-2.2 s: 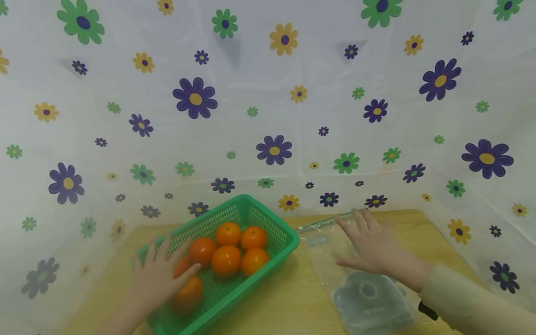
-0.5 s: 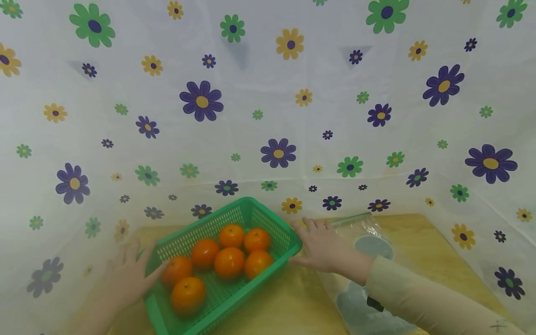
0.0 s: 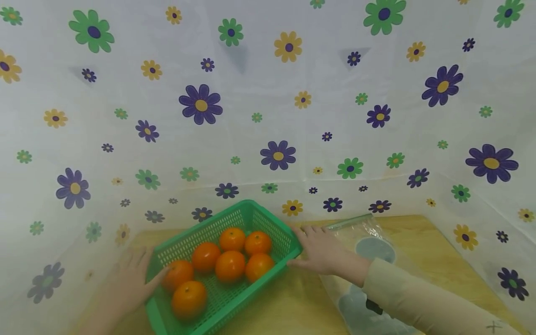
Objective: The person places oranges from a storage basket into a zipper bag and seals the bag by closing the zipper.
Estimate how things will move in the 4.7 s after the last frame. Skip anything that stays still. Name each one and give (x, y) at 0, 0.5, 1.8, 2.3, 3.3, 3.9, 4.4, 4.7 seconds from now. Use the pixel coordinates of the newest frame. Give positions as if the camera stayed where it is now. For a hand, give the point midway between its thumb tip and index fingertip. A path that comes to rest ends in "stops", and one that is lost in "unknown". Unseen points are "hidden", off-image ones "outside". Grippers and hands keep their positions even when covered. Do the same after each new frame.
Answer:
green plastic basket: (221, 269) (220, 269) (218, 271) (215, 273) (209, 273) stops
left hand: (161, 250) (159, 253) (159, 261) (150, 273) (143, 296) (142, 299) stops
right hand: (280, 240) (279, 239) (277, 235) (276, 231) (268, 226) (264, 236) (257, 241) (254, 236)

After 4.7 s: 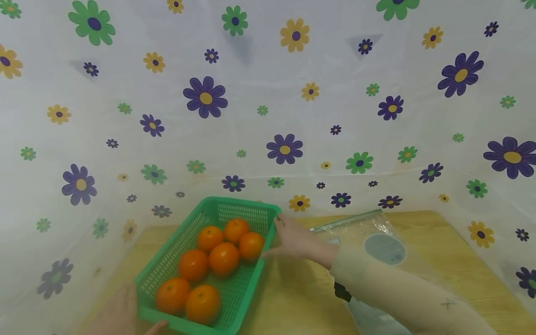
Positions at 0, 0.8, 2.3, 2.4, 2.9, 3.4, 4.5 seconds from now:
green plastic basket: (212, 266) (210, 259) stops
left hand: (151, 295) (156, 304) (159, 299) (160, 295) (175, 285) (196, 270) (227, 256)
right hand: (260, 231) (254, 224) (254, 225) (254, 225) (257, 231) (265, 235) (292, 239)

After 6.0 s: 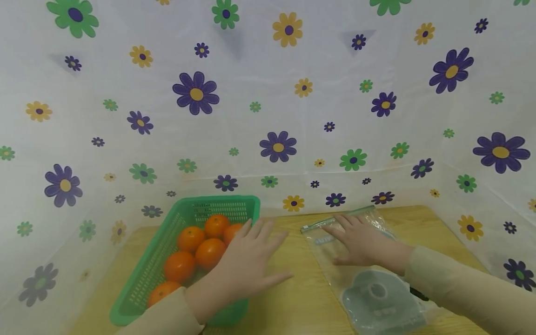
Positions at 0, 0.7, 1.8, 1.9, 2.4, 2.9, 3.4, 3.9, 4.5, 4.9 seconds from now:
left hand: (281, 246) (300, 235) (318, 224) (318, 223) (317, 224) (314, 226) (311, 237) (308, 238) (302, 238) (303, 240)
right hand: (315, 239) (327, 235) (342, 231) (343, 231) (349, 230) (358, 230) (362, 231) (365, 234) (366, 239) (367, 240)

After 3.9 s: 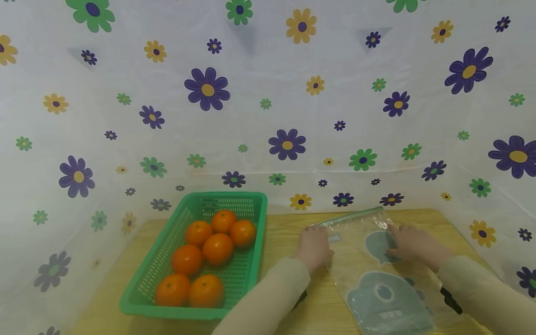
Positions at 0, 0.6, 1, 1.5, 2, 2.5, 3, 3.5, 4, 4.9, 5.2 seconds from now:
clear zipper bag with blue cartoon print: (376, 268) (376, 269) (378, 270) (381, 274) (391, 276) (396, 277) (395, 270) (391, 267) (383, 261) (374, 260) (373, 261)
left hand: (314, 237) (308, 237) (309, 239) (306, 245) (314, 247) (321, 243) (327, 244) (330, 237) (324, 231) (320, 222) (318, 220)

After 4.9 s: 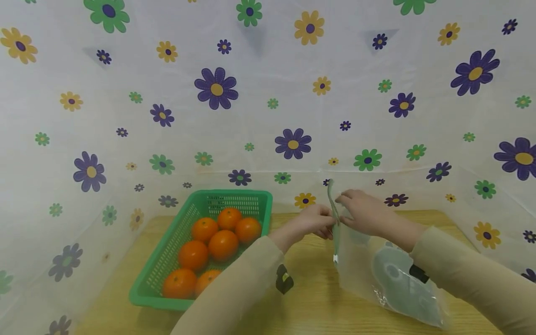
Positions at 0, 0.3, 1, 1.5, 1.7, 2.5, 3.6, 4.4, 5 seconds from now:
clear zipper bag with blue cartoon print: (378, 258) (376, 259) (371, 251) (367, 247) (366, 247) (362, 245) (358, 244) (352, 240) (346, 236)
left hand: (325, 220) (322, 219) (316, 213) (311, 216) (308, 217) (303, 216) (298, 212) (289, 212) (283, 212)
right hand: (326, 208) (322, 211) (312, 210) (312, 208) (313, 206) (316, 210) (311, 213) (316, 206) (321, 201)

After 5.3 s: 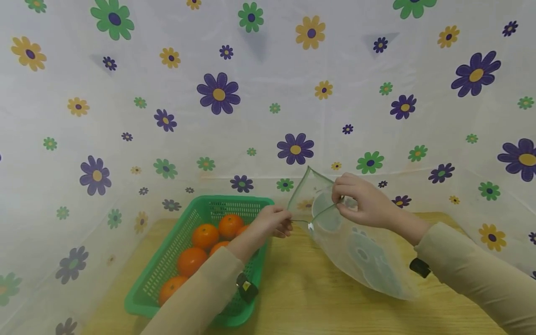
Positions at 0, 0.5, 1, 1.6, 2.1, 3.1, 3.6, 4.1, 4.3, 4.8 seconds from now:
left hand: (283, 215) (282, 215) (282, 217) (282, 217) (270, 216) (245, 219) (244, 221) (247, 226) stops

